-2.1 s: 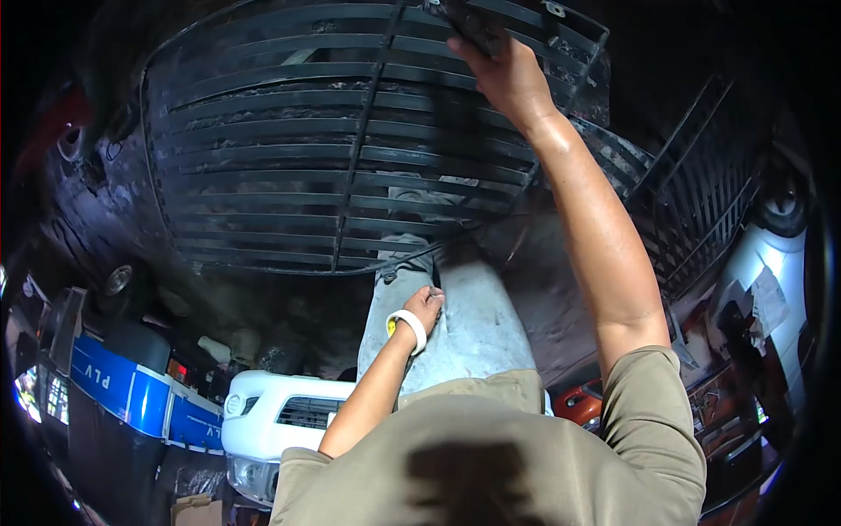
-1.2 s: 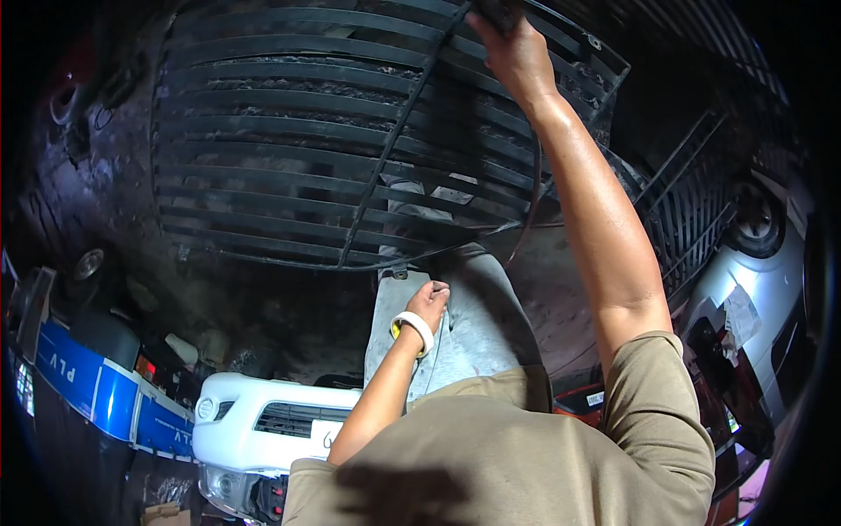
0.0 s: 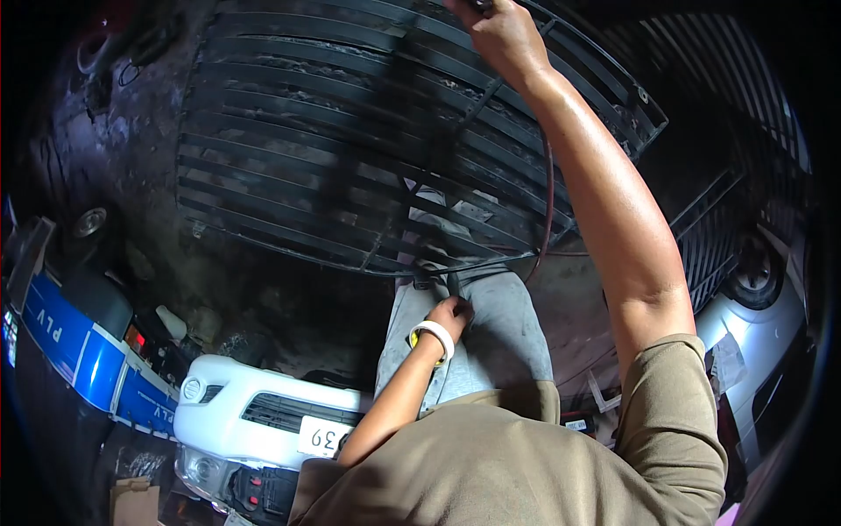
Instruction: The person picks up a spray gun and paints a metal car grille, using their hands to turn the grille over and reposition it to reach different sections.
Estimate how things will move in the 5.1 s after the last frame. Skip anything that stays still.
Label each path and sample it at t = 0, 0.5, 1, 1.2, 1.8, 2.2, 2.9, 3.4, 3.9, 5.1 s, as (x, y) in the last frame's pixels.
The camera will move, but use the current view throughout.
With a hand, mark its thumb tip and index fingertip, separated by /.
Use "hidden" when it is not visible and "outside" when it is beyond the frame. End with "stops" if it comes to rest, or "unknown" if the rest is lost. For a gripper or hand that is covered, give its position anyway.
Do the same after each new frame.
metal spray gun with paint cup and air hose: (481, 4) (496, 11) (615, 162) (570, 200) (618, 248) (608, 258) (675, 235) (610, 256) (590, 417) (593, 525)
left hand: (469, 310)/(464, 306) (463, 303)/(463, 307) (458, 305)/(461, 299) (489, 319)/(483, 312) (526, 359)/(517, 349) (509, 362)/(500, 354) (522, 359)/(513, 351) (509, 367)/(501, 358) (508, 428)/(499, 417) (566, 490)/(571, 484)
right hand: outside (471, 6)/outside (578, 199)/(577, 185) (551, 247)/(553, 238) (598, 280)/(589, 287) (592, 291)/(583, 297) (657, 250)/(651, 241) (588, 293)/(587, 274) (564, 440)/(569, 425) (571, 524)/(572, 519)

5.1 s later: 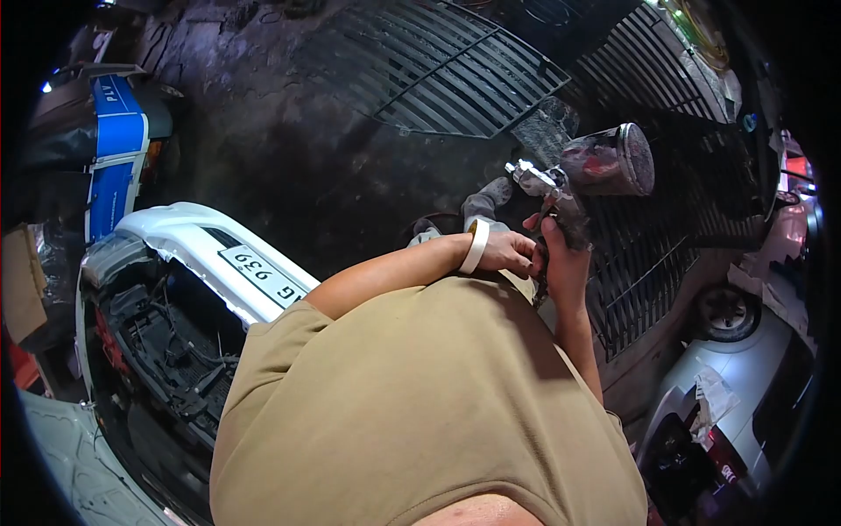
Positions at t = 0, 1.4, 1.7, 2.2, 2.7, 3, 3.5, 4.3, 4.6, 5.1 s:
metal spray gun with paint cup and air hose: (576, 184) (411, 105) (416, 105) (454, 126) (493, 147) (512, 154) (539, 162) (535, 153) (552, 132) (582, 93)
left hand: (533, 274)/(538, 276) (392, 136)/(392, 133) (387, 126)/(387, 128) (394, 137)/(398, 139) (477, 209)/(483, 209) (483, 217)/(488, 219) (497, 216)/(499, 222) (495, 212)/(501, 219) (514, 187)/(518, 196) (547, 127)/(550, 127)
right hand: (547, 218)/(544, 207) (411, 120)/(414, 117) (414, 122)/(417, 117) (444, 145)/(448, 140) (475, 162)/(477, 166) (492, 167)/(490, 170) (519, 170)/(516, 172) (514, 163)/(512, 165) (533, 142)/(526, 146) (564, 91)/(565, 97)

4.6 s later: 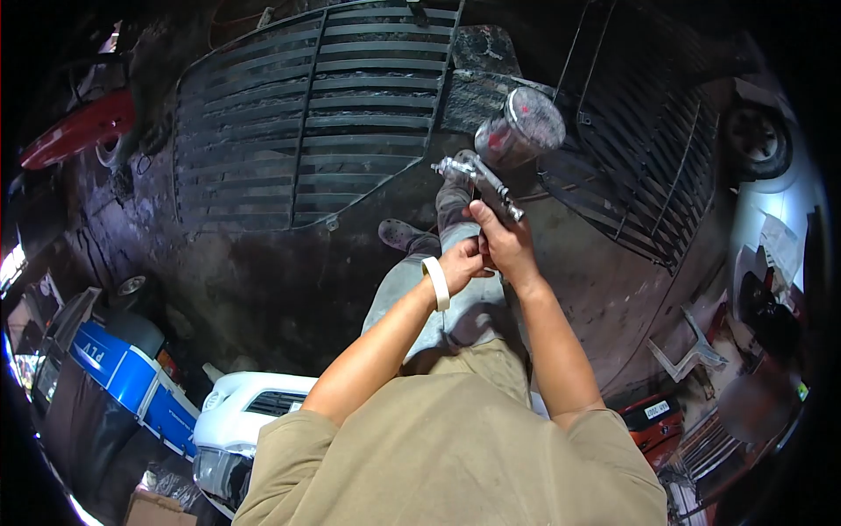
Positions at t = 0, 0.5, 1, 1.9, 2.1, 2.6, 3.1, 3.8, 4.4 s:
metal spray gun with paint cup and air hose: (494, 158) (495, 31) (482, 14) (483, 7) (507, 8) outside outside outside outside
left hand: (487, 255)/(498, 254) (480, 111)/(484, 108) (472, 82)/(477, 81) (474, 68)/(478, 71) (488, 70)/(492, 73) (462, 67)/(466, 67) (401, 233)/(405, 231) (355, 231)/(362, 228) unknown
right hand: (477, 204)/(471, 207) (468, 51)/(475, 53) (460, 26)/(466, 39) (460, 19)/(467, 28) (480, 19)/(486, 26) (441, 15)/(449, 20) outside/(441, 3) outside/(425, 6) outside

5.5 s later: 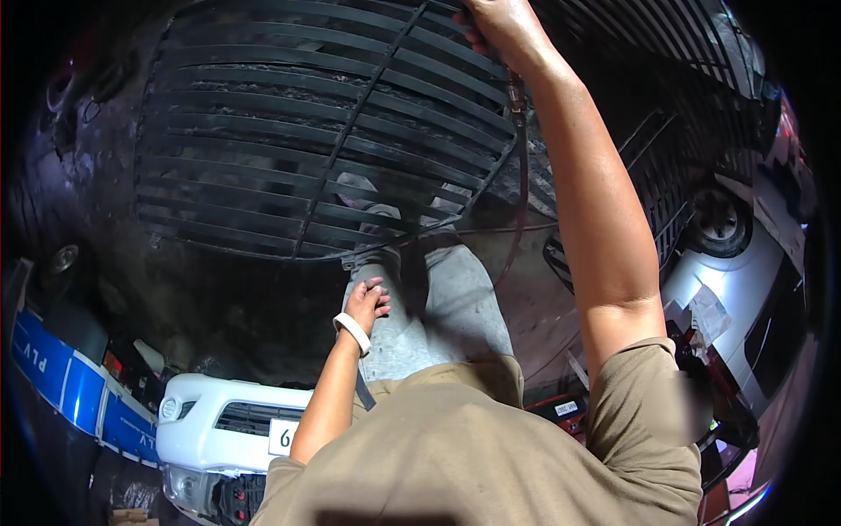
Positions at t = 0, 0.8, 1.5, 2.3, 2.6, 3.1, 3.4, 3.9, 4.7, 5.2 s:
metal spray gun with paint cup and air hose: hidden (569, 56) (637, 132) (608, 147) (578, 182) (513, 254) (529, 264) (473, 280) (417, 308) (410, 309)
left hand: (376, 286)/(380, 280) (380, 285)/(382, 278) (398, 289)/(399, 282) (470, 327)/(466, 327) (463, 328)/(459, 328) (498, 311)/(501, 300) (501, 318)/(507, 304) (464, 319)/(463, 308) (431, 346)/(435, 334) (427, 346)/(429, 333)
right hand: outside (546, 65)/(542, 74) (615, 135)/(607, 136) (597, 154)/(590, 156) (561, 206)/(554, 200) (501, 287)/(501, 290) (509, 293)/(506, 297) (458, 312)/(464, 296) (409, 341)/(415, 325) (400, 342)/(406, 324)

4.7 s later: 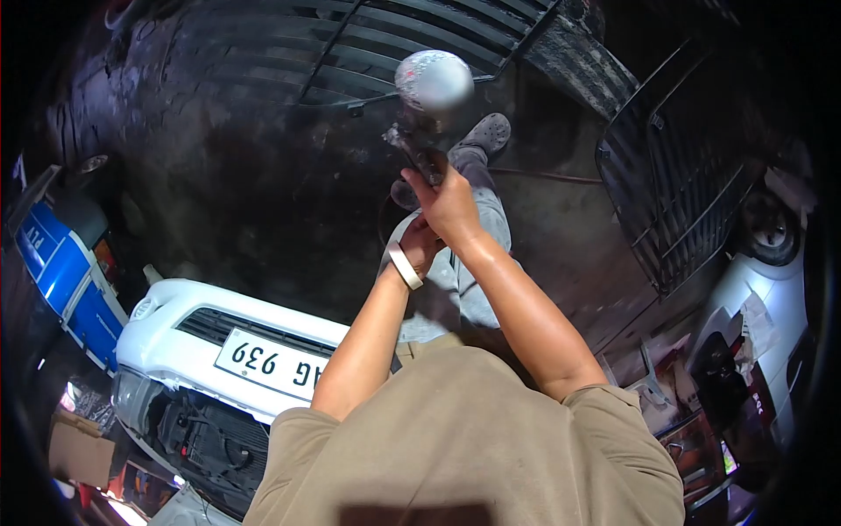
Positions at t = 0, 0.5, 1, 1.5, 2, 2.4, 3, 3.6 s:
metal spray gun with paint cup and air hose: (423, 124) (412, 119) (342, 76) outside outside outside outside (357, 76)
left hand: (443, 218)/(451, 209) (437, 213)/(442, 200) (401, 150)/(404, 144) (447, 190)/(446, 183) (444, 205)/(443, 201) (449, 200)/(449, 196) (445, 205)/(446, 202) (362, 280)/(358, 268)
right hand: (406, 172)/(420, 157) (393, 168)/(407, 154) (341, 117)/(355, 97) (417, 5)/(426, 0) outside outside outside (351, 133)/(361, 111)

